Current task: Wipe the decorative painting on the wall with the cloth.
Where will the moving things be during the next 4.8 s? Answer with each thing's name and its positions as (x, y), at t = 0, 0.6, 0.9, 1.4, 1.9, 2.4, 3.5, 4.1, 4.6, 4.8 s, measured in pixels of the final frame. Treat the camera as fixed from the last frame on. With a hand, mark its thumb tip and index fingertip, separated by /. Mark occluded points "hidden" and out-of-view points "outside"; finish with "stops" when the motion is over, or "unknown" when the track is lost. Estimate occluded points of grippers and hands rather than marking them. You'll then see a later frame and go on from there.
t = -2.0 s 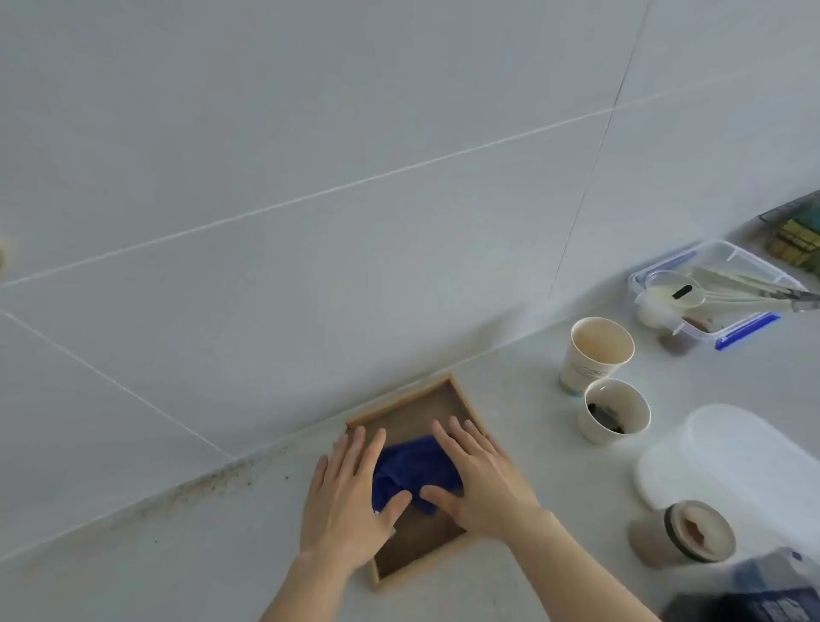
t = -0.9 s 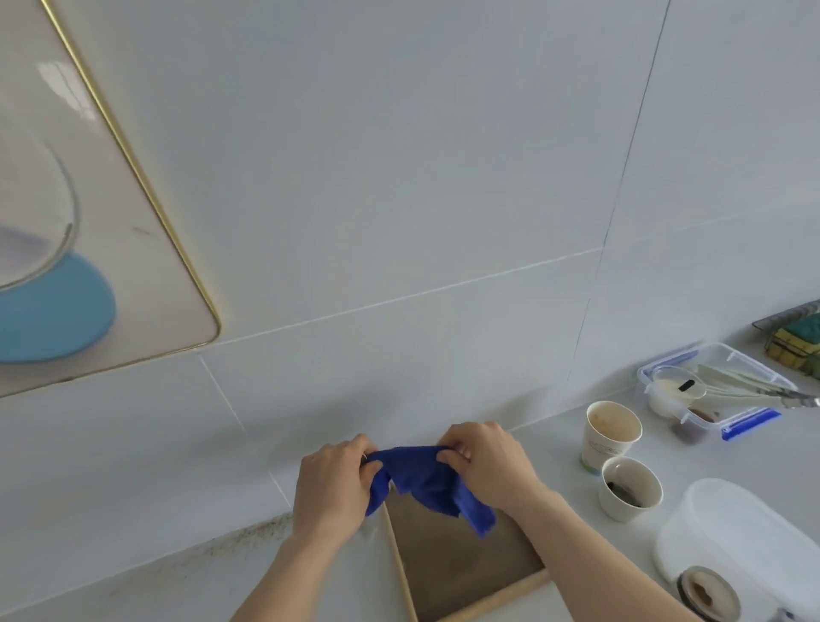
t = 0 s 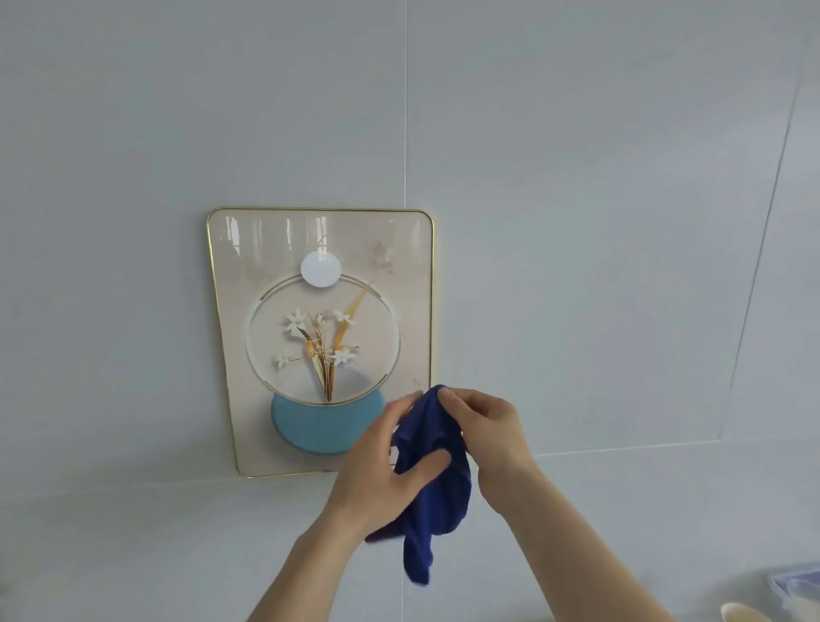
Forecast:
blue cloth: (433, 481) (429, 477) (434, 473) (443, 322) (395, 310) (413, 397) (427, 325) (356, 245) (393, 219) (418, 208)
left hand: (443, 449)/(424, 393) (411, 389)/(412, 372) (421, 454)/(437, 423) (395, 364)/(380, 324) (378, 347)/(361, 307) stops
right hand: (443, 397)/(429, 411) (475, 414)/(399, 451) (429, 390)/(417, 423) (444, 328)/(456, 289) (394, 328)/(388, 300) (434, 409)/(404, 396) (439, 287)/(436, 274) (337, 251)/(349, 217) (385, 221)/(390, 199) (411, 215)/(413, 193)

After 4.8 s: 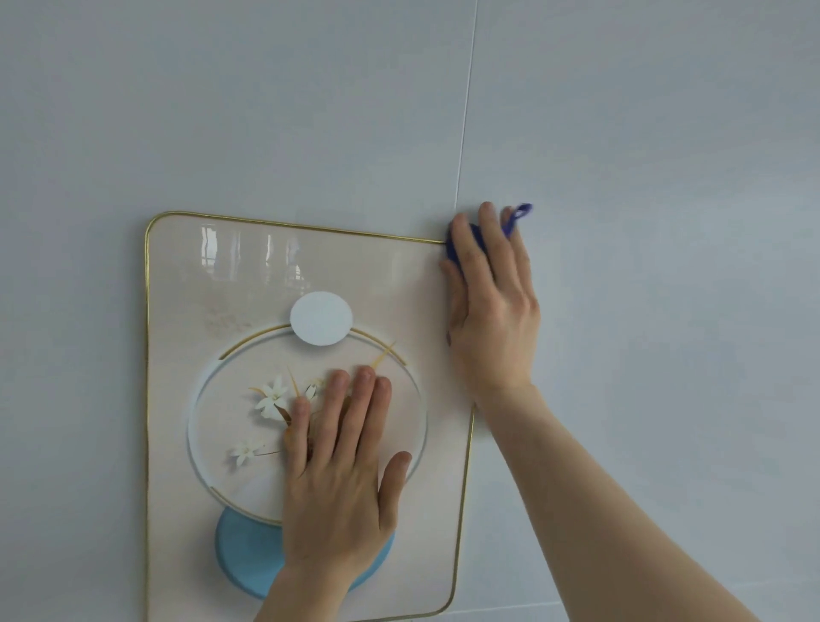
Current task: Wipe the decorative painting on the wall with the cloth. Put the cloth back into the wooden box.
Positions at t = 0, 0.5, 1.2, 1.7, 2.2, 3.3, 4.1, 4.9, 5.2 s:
blue cloth: (477, 241) (416, 253) (474, 295) (214, 253) (186, 286) (253, 302) (243, 602) outside outside
left hand: (396, 445)/(375, 378) (397, 447)/(375, 378) (390, 461)/(377, 383) (193, 360)/(136, 291) (154, 358)/(133, 292) (168, 359)/(138, 294) (92, 454)/(123, 389) (291, 594)/(282, 552) (326, 578)/(318, 558)
right hand: (461, 250)/(466, 220) (413, 266)/(411, 232) (483, 262)/(482, 226) (203, 242)/(212, 207) (182, 306)/(169, 264) (254, 328)/(236, 292) (242, 491)/(232, 461) outside/(328, 568) outside

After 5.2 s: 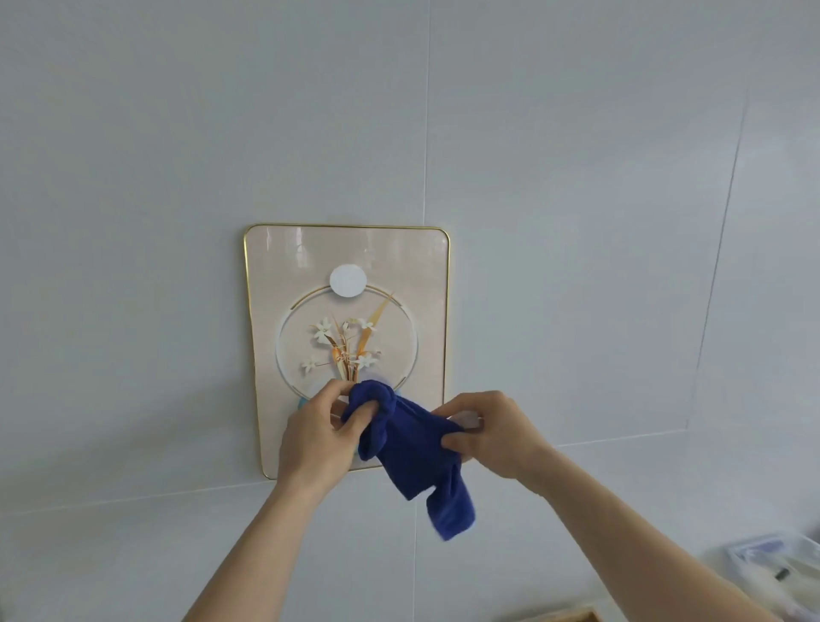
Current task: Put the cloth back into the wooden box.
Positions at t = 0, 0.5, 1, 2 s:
blue cloth: (414, 449) (480, 448) (554, 479) outside
left hand: (373, 398)/(367, 393) (416, 413)/(420, 415) (507, 444)/(500, 446) outside
right hand: (455, 444)/(434, 425) (532, 424)/(510, 422) (598, 455)/(575, 450) outside

